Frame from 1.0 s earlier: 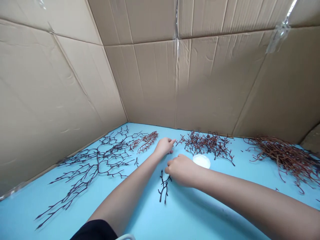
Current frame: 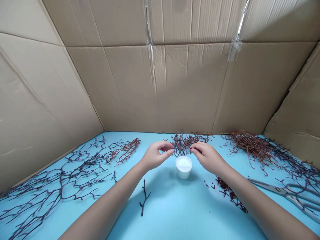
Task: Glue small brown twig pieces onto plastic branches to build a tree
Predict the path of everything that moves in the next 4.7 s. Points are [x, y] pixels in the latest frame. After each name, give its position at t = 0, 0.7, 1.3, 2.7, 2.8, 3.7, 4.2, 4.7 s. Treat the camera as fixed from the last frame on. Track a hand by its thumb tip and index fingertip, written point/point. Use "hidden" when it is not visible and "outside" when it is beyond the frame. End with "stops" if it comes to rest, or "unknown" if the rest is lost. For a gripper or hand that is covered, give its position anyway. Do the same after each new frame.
dark forked plastic branch: [183, 149] [182, 160] [181, 153] [190, 170] [190, 171] [189, 167] [190, 173] [194, 184]
left hand: [173, 150]/[174, 150] [174, 159]/[175, 163] [169, 142]/[172, 144] [192, 163]/[191, 162] [193, 163]/[191, 162] [192, 164]/[193, 163] [195, 166]/[196, 166] [200, 176]/[197, 181]
right hand: [193, 150]/[189, 152] [189, 156]/[187, 160] [191, 149]/[191, 153] [222, 184]/[218, 187] [221, 184]/[217, 187] [220, 180]/[220, 187] [211, 170]/[209, 173] [209, 174]/[208, 177]

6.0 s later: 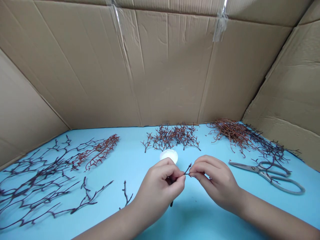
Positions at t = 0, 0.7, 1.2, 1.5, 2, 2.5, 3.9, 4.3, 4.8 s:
dark forked plastic branch: [182, 177] [184, 178] [182, 175] [175, 166] [180, 160] [176, 158] [165, 157] [169, 154] [165, 158]
small brown twig piece: [189, 173] [190, 176] [189, 169] [176, 153] hidden hidden hidden hidden hidden
left hand: [182, 178]/[181, 190] [183, 182]/[184, 195] [184, 172]/[183, 181] [177, 159]/[178, 164] [164, 145]/[167, 142] [162, 145]/[160, 153] [157, 147]/[155, 154] [159, 147]/[159, 151] [159, 149]/[159, 153]
right hand: [194, 172]/[190, 177] [193, 173]/[190, 179] [195, 166]/[191, 167] [178, 183]/[174, 179] [188, 159]/[184, 165] [184, 162]/[182, 156] [171, 156]/[169, 159] [179, 154]/[176, 156] [172, 157]/[171, 159]

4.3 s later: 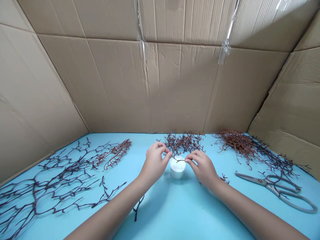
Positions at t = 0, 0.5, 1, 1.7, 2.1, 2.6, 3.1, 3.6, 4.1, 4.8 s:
dark forked plastic branch: [179, 160] [175, 163] [178, 155] [185, 167] [200, 186] [195, 179] [197, 184] [199, 187] stops
small brown twig piece: hidden hidden hidden hidden hidden hidden [206, 174] [201, 176] [201, 179] [201, 179]
left hand: [171, 152]/[170, 156] [169, 155]/[170, 158] [167, 146]/[169, 149] [188, 166]/[189, 169] [200, 184]/[200, 185] [196, 177]/[196, 184] [198, 181]/[198, 187] [201, 183]/[200, 190] [201, 184]/[200, 191] [203, 185]/[201, 192]
right hand: [187, 160]/[185, 162] [181, 162]/[180, 165] [185, 154]/[185, 158] [191, 167]/[188, 175] [201, 183]/[201, 193] [226, 171]/[224, 173] [211, 172]/[208, 176] [204, 178]/[201, 181] [204, 179]/[201, 183] [204, 181]/[200, 186]

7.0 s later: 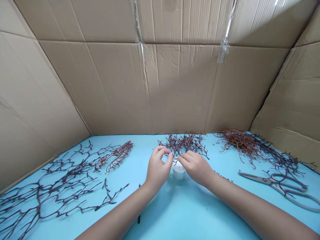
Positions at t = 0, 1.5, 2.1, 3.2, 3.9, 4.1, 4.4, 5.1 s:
dark forked plastic branch: [175, 159] [189, 173] [197, 186] [200, 189] stops
small brown twig piece: hidden hidden hidden [209, 181] [209, 185] [209, 186] stops
left hand: [171, 154]/[172, 157] [198, 176]/[197, 180] [208, 189]/[206, 195] [207, 192]/[203, 202] [207, 194]/[202, 203] [207, 194]/[201, 205] stops
right hand: [182, 161]/[179, 164] [227, 169]/[222, 171] [233, 179]/[232, 182] [214, 182]/[212, 187] [212, 185]/[211, 191] [211, 185]/[210, 191] [211, 185]/[212, 193] [211, 186]/[211, 194]

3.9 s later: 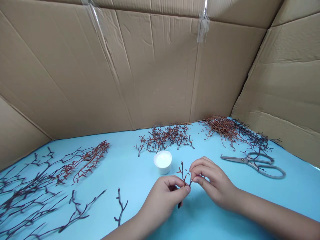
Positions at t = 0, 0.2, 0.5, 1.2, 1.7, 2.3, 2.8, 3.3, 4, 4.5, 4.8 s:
dark forked plastic branch: [183, 184] [184, 184] [184, 184] [184, 184] [184, 184] [175, 172] [172, 166] [167, 159] [155, 157] [152, 157] [156, 153]
small brown twig piece: [191, 179] [191, 179] [192, 180] [191, 181] [191, 182] [185, 169] [175, 154] hidden hidden hidden hidden
left hand: [190, 187]/[185, 198] [190, 187]/[185, 199] [190, 187]/[185, 200] [190, 187]/[186, 201] [189, 187]/[184, 201] [183, 175]/[183, 183] [177, 170]/[176, 164] [147, 147]/[152, 145] [146, 146]/[148, 151] [146, 146]/[149, 151] [144, 145]/[148, 148]
right hand: [195, 178]/[193, 184] [194, 177]/[193, 183] [194, 177]/[194, 185] [194, 179]/[194, 187] [193, 179]/[194, 187] [192, 177]/[192, 175] [173, 174]/[173, 176] [171, 166]/[171, 165] [164, 159]/[162, 163] [159, 160]/[161, 164] [165, 154]/[163, 158]

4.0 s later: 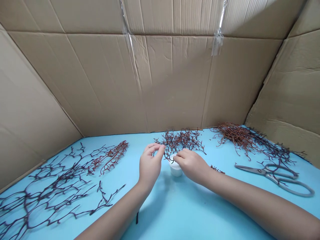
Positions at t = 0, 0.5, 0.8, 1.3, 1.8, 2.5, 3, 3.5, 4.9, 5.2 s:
dark forked plastic branch: [170, 159] [167, 158] [171, 155] [186, 158] [186, 168] [200, 183] [200, 185] [200, 185] [198, 183] [198, 176]
small brown twig piece: hidden hidden hidden hidden hidden [211, 179] [208, 186] [207, 186] [205, 185] [205, 176]
left hand: [163, 147]/[165, 152] [164, 146]/[165, 151] [162, 146]/[165, 149] [185, 163]/[187, 162] [195, 173]/[197, 179] [206, 190]/[208, 199] [206, 191]/[207, 201] [206, 191]/[207, 202] [205, 189]/[207, 196] [207, 182]/[208, 185]
right hand: [179, 161]/[176, 165] [174, 162]/[175, 165] [180, 157]/[177, 160] [190, 158]/[196, 157] [215, 161]/[213, 162] [215, 178]/[213, 183] [210, 184]/[211, 190] [209, 186]/[210, 193] [206, 200]/[211, 203] [202, 187]/[203, 195]

